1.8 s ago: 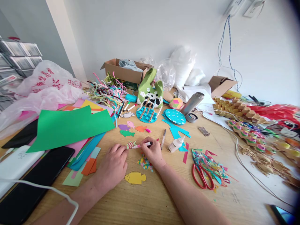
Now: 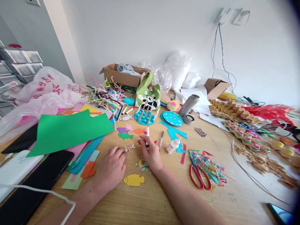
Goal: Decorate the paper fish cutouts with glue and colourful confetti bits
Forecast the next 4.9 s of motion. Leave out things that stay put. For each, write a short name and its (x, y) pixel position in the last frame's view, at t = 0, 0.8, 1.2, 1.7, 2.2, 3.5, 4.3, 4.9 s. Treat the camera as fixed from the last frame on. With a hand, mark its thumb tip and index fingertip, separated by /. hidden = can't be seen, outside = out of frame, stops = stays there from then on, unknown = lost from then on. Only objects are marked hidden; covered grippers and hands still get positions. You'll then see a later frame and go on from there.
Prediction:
white marker pen with black end: (147, 137) (148, 140) (151, 136) (162, 161) (160, 159) (137, 148) (142, 138) (143, 143)
left hand: (120, 161)/(129, 154) (119, 157)/(126, 153) (116, 154)/(122, 147) (117, 153)/(124, 148) (117, 152)/(123, 150) (118, 155)/(125, 153) (119, 161)/(130, 152) (121, 162)/(131, 152)
right hand: (141, 141)/(139, 138) (144, 144)/(140, 144) (146, 140)/(141, 140) (156, 167)/(150, 166) (154, 166)/(149, 161) (139, 156)/(132, 152) (143, 135)/(138, 137) (141, 141)/(145, 142)

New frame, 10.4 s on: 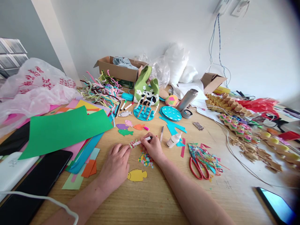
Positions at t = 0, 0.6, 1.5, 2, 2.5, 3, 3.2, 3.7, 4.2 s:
right hand: (140, 138)/(144, 140) (140, 139)/(144, 140) (141, 138)/(144, 140) (141, 136)/(145, 139) (139, 136)/(144, 139) (139, 136)/(143, 139) (139, 136)/(143, 139) (139, 137)/(143, 139) (144, 133)/(146, 137)

